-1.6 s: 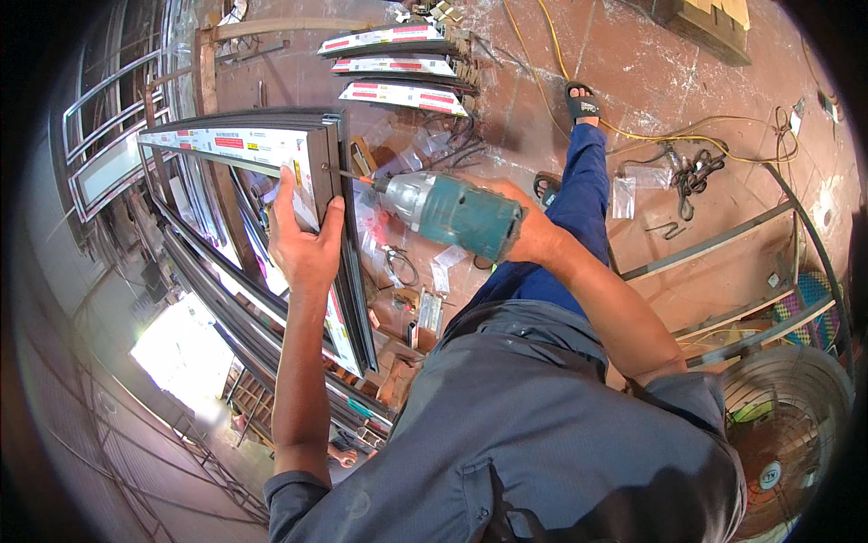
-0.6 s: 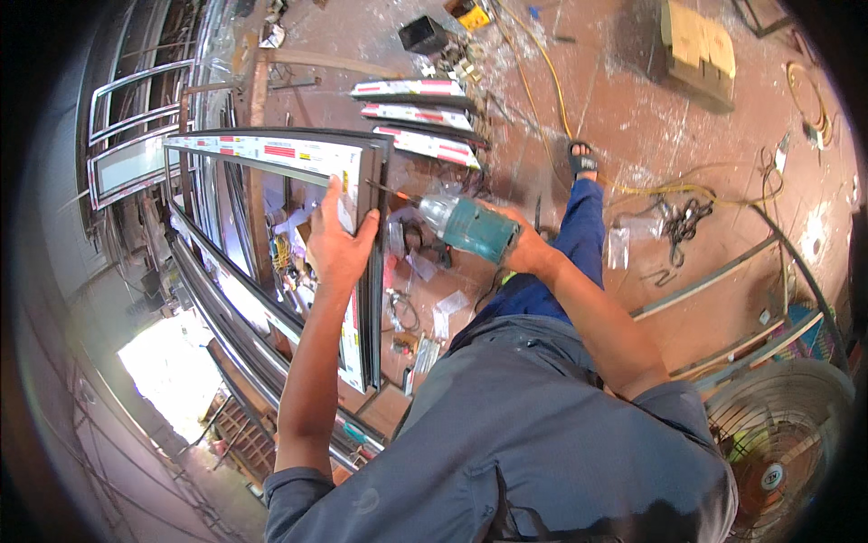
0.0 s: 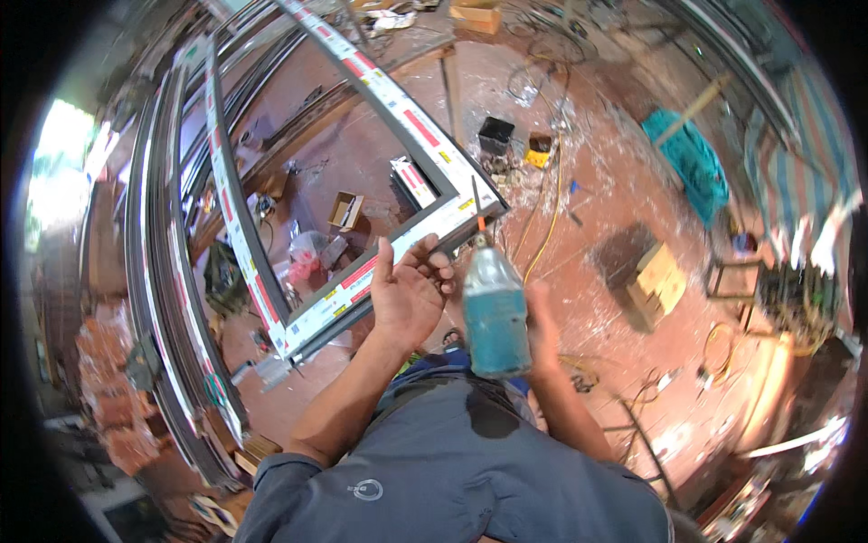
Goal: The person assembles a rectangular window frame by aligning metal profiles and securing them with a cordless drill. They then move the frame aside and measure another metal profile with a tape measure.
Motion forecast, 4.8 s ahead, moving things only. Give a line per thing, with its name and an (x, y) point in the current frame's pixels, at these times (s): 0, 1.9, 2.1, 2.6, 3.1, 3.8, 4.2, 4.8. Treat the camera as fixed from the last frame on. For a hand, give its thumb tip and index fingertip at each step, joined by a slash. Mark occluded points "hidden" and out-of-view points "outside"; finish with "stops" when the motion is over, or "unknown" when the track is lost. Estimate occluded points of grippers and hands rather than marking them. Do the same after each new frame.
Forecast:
teal cordless drill: (495, 312) (316, 413) (318, 411) (307, 409) (308, 403) (307, 373) stops
rectangular metal window frame with white film: (380, 95) (380, 95) (380, 95) (380, 95) (380, 95) (242, 245) (238, 256) (238, 256)
small metal screw: hidden (262, 334) (264, 335) (276, 335) (269, 340) (293, 321) (296, 321) hidden
left hand: (385, 239)/(441, 239) (324, 408)/(311, 403) (325, 407)/(313, 400) (311, 407)/(302, 400) (319, 405)/(305, 393) (313, 382)/(309, 368) stops
right hand: (545, 306)/(490, 293) (256, 327)/(261, 331) (257, 327)/(263, 332) (269, 329)/(275, 330) (249, 324)/(269, 325) (337, 334)/(296, 304) (312, 339)/(281, 305) (298, 300)/(300, 276)

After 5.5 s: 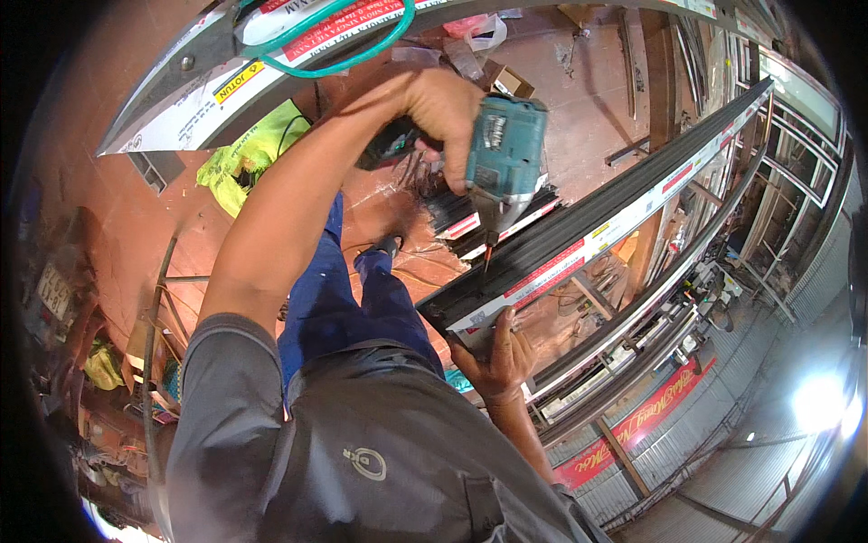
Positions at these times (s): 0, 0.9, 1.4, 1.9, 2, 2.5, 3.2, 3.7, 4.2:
teal cordless drill: (502, 156) (370, 228) (390, 177) (375, 166) (354, 179) (360, 161) (361, 118) (337, 262) (342, 279)
rectangular metal window frame with white film: (631, 212) (630, 212) (638, 243) stops
small metal screw: hidden hidden (502, 325) (505, 331) (503, 331) (496, 319) (468, 320) (509, 305) (492, 312)
left hand: (446, 192)/(439, 166) (363, 282)/(366, 209) (376, 236)/(369, 205) (358, 215)/(370, 176) (357, 222)/(368, 174) (352, 215)/(358, 172) (359, 178)/(344, 177) (358, 304)/(356, 250) (354, 313)/(359, 269)
right hand: (450, 339)/(513, 304) (449, 335)/(508, 304) (516, 347)/(513, 327) (529, 344)/(526, 324) (528, 344)/(524, 331) (501, 338)/(503, 331) (462, 327)/(473, 325) (516, 316)/(513, 298) (495, 321)/(497, 309)

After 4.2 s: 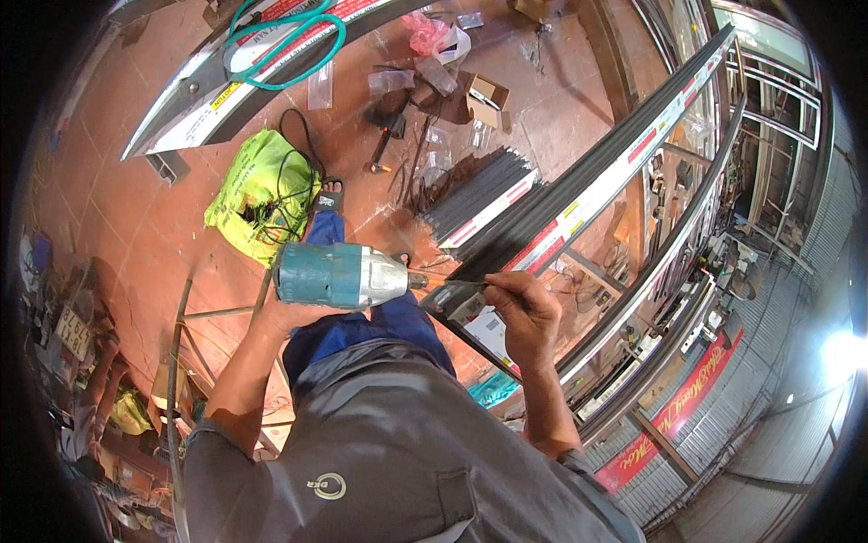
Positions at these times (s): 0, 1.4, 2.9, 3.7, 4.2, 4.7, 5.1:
teal cordless drill: (340, 276) (429, 170) (498, 156) (358, 220) (390, 194) (392, 195) (401, 185)
rectangular metal window frame with white film: (597, 187) (585, 195) (582, 202) stops
small metal screw: (483, 284) (472, 271) stops
left hand: (355, 307)/(355, 265) (404, 224)/(406, 191) (455, 198)/(433, 172) (362, 273)/(360, 230) (379, 251)/(381, 212) (387, 251)/(375, 227) (395, 238)/(386, 222)
right hand: (488, 292)/(488, 280) (449, 321)/(520, 277) (447, 326)/(518, 280) stops

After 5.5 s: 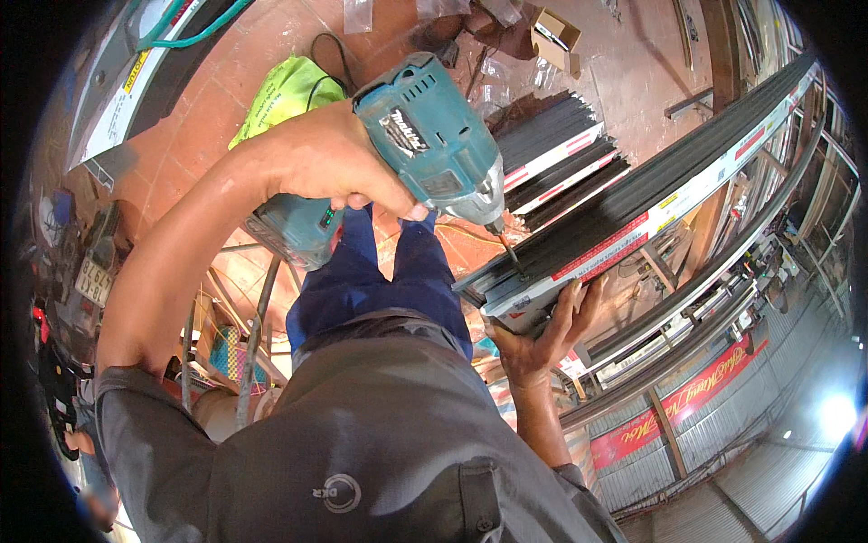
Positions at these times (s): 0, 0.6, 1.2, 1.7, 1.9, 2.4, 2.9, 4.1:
teal cordless drill: (430, 140) (407, 90) (323, 279) (395, 308) (422, 314) (446, 294) (453, 294) (441, 306)
rectangular metal window frame with white film: (671, 204) (691, 187) (706, 202) (693, 210) (696, 163) (698, 149) stops
left hand: (417, 221)/(398, 196) (410, 176)/(382, 153) (355, 291)/(331, 268) (417, 317)/(398, 301) (441, 328)/(420, 307) (463, 309)/(441, 293) (472, 307)/(448, 292) (441, 319)/(435, 297)
right hand: (477, 325)/(576, 281) (483, 303)/(542, 264) (475, 290)/(498, 274) (490, 282)/(484, 262) (537, 224)/(550, 186) (548, 199)/(564, 163) (548, 195)/(566, 159) (564, 183)/(573, 168)

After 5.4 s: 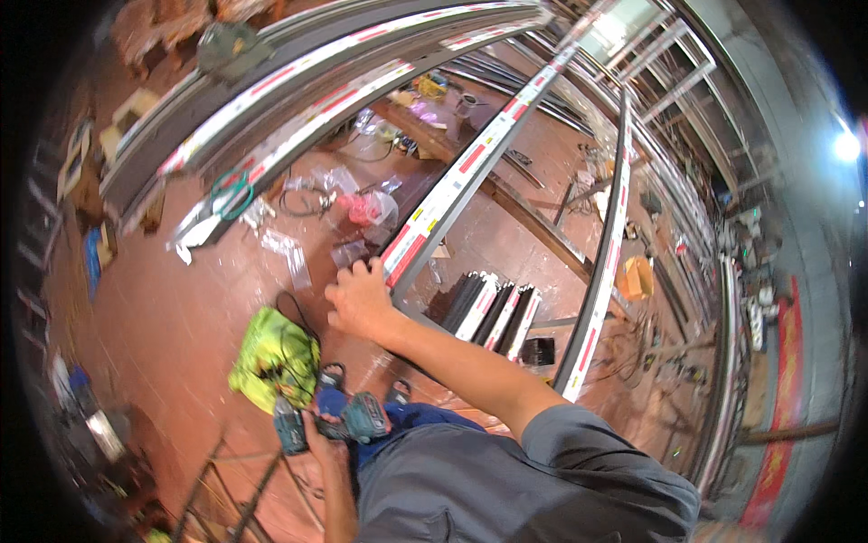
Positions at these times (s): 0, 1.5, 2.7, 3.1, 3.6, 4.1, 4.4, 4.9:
teal cordless drill: (309, 425) (439, 455) (460, 454) (460, 454) hidden hidden hidden hidden
rectangular metal window frame with white film: (522, 224) (408, 264) (531, 254) (511, 232) (540, 181) (523, 181) (462, 210) (210, 258)
left hand: (303, 410)/(313, 408) (303, 248)/(283, 265) (337, 307)/(315, 303) (303, 368)/(287, 360) (454, 174)/(419, 186) (438, 176)/(414, 192) (411, 164)/(383, 182) (44, 350)/(73, 313)
right hand: (335, 312)/(342, 298) (443, 454)/(444, 468) (537, 431)/(532, 428) (499, 449)/(495, 452) (587, 299)/(583, 304) (582, 282)/(579, 286) (592, 274)/(587, 272) (599, 230)/(572, 203)

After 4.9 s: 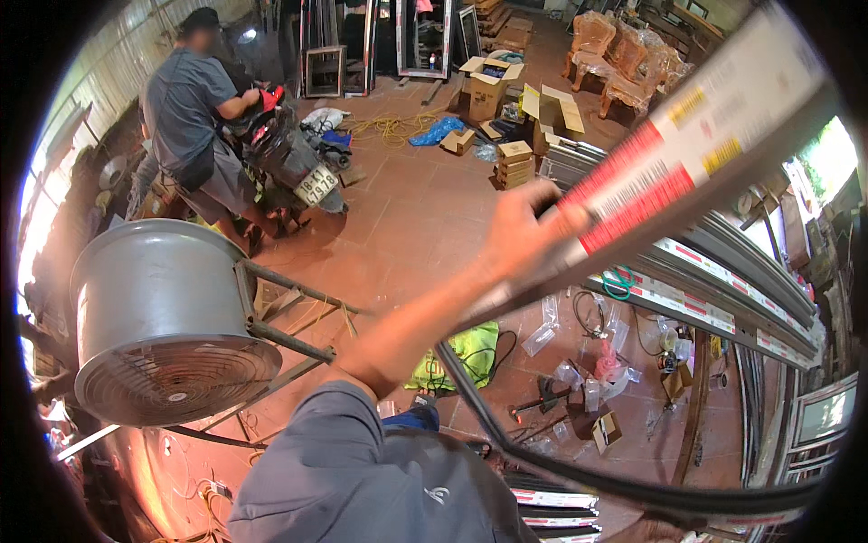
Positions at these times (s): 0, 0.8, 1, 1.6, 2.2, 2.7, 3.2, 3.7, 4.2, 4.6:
rectangular metal window frame with white film: (637, 326) (364, 98) (377, 75) (403, 26) (395, 2) outside outside (401, 2) (407, 4) outside
left hand: (589, 221)/(565, 216) (268, 15)/outside (292, 19)/(305, 2) (332, 4)/(342, 3) outside outside outside outside (368, 1)/(373, 2) (374, 2)/(376, 3)
right hand: (713, 515)/(717, 494) (641, 162)/(670, 166) (605, 123)/(637, 137) (542, 35)/(557, 44) (492, 4)/(499, 6) outside outside (452, 2)/(457, 3) (454, 4)/(456, 7) (459, 5)/(461, 7)

